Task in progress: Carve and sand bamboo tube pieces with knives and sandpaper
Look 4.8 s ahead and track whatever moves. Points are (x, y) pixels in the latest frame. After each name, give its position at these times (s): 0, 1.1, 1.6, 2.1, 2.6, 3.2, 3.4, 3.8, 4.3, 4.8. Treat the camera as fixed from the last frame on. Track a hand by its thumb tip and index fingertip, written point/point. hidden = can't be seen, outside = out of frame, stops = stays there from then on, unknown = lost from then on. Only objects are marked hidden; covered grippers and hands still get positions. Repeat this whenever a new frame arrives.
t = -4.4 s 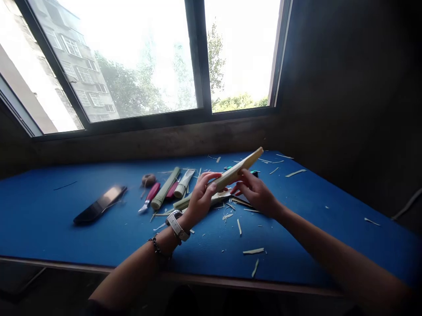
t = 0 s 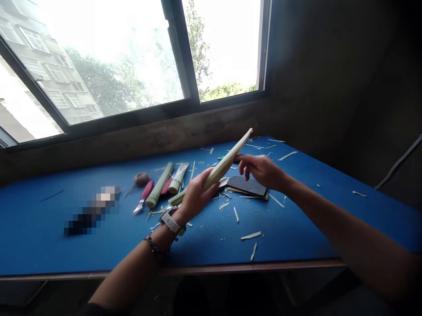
bamboo tube with a long tapered end: (226, 162) (225, 161) (229, 166) (226, 160) (240, 172) (240, 167) (239, 167) (234, 167) stops
left hand: (219, 185)/(218, 170) (219, 185)/(217, 171) (219, 186)/(217, 171) (214, 183)/(211, 168) (221, 193)/(221, 178) stops
right hand: (241, 169)/(227, 167) (240, 171)/(225, 168) (240, 171)/(226, 172) (242, 166)/(229, 160) (233, 189)/(228, 188) (228, 185)/(223, 178) (228, 186)/(226, 177) (242, 175)/(239, 171) (232, 183)/(224, 181) (232, 181)/(233, 176)

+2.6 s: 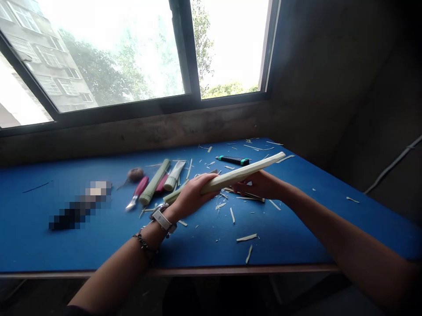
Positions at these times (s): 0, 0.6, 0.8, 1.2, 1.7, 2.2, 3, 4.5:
bamboo tube with a long tapered end: (241, 173) (241, 167) (240, 167) (235, 167) (235, 169) (235, 168) (232, 173) (229, 169)
right hand: (232, 190)/(227, 188) (228, 185)/(223, 178) (228, 187)/(226, 177) (243, 175)/(240, 172) (232, 183)/(223, 181) (232, 182)/(233, 177) (232, 189)/(228, 190) (241, 180)/(230, 172)

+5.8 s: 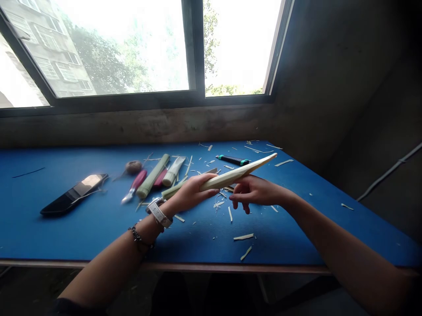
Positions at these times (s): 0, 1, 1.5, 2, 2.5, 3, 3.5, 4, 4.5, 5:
bamboo tube with a long tapered end: (235, 174) (234, 174) (235, 177) (237, 173) (238, 169) (240, 168) (236, 172) (237, 176) (237, 170) (225, 181)
right hand: (228, 199)/(216, 183) (230, 191)/(225, 187) (224, 201)/(214, 188) (225, 189)/(221, 185) (225, 190)/(221, 182) (229, 187)/(227, 177) (228, 192)/(227, 190) (223, 201)/(226, 208) (223, 188)/(219, 184) (231, 182)/(224, 183)

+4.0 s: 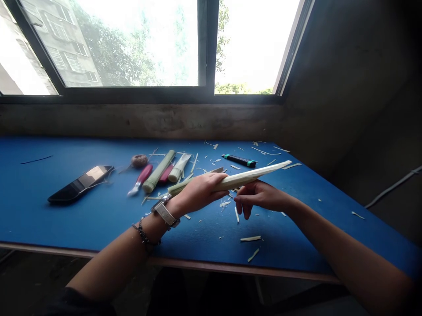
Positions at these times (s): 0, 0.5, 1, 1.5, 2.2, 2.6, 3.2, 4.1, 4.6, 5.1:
bamboo tube with a long tapered end: (248, 176) (249, 170) (237, 180) (239, 180) (245, 173) (249, 170) (250, 174) (246, 173) (264, 171) (246, 191)
left hand: (228, 193)/(230, 180) (231, 191)/(234, 180) (236, 192)/(234, 172) (236, 194)/(234, 179) (232, 187)/(226, 185) (236, 199)/(231, 194) (239, 198)/(244, 189) (242, 215)/(232, 220) (242, 203)/(243, 173) (240, 197)/(246, 180)
right hand: (234, 200)/(235, 208) (234, 187)/(229, 183) (244, 182)/(234, 182) (245, 185)/(231, 187) (248, 182)/(237, 178) (242, 184)/(238, 185) (251, 185)/(243, 184) (249, 161)/(244, 167) (261, 159)/(252, 160) (232, 175)/(228, 177)

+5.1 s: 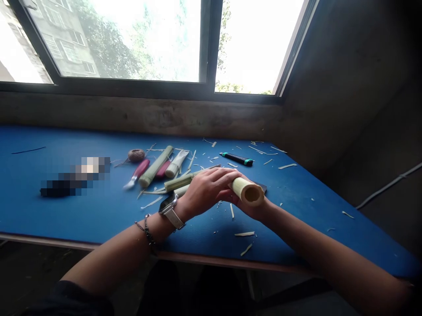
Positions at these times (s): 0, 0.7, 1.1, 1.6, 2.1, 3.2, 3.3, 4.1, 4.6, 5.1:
bamboo tube with a long tapered end: (242, 188) (217, 163) (205, 164) (208, 171) (210, 170) (209, 176) (210, 175) (208, 182) (205, 178) (203, 179)
left hand: (236, 193)/(242, 176) (218, 170)/(220, 154) (214, 170)/(224, 162) (219, 180)/(225, 167) (221, 179)/(225, 163) (217, 183)/(225, 171) (218, 184)/(226, 172) (217, 191)/(223, 181) (216, 187)/(222, 177) (215, 189)/(219, 179)
right hand: (229, 172)/(225, 174) (248, 187)/(239, 183) (240, 188)/(228, 184) (230, 191)/(224, 188) (234, 184)/(232, 176) (235, 186)/(235, 186) (235, 185)/(239, 188) (230, 189)/(216, 178) (237, 187)/(236, 187) (231, 191)/(221, 187)

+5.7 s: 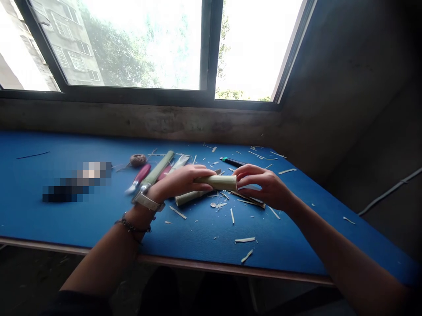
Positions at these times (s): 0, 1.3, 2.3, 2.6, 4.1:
bamboo tube with a long tapered end: (203, 182) (201, 181) (204, 177) (206, 174) (207, 171)
left hand: (212, 190)/(218, 177) (209, 190)/(216, 180) (211, 186)/(218, 174) (212, 184)/(219, 172) (213, 179)/(219, 169)
right hand: (241, 193)/(236, 192) (235, 192)/(231, 192) (238, 188)/(234, 186) (239, 188)/(234, 187) (239, 187)/(233, 184)

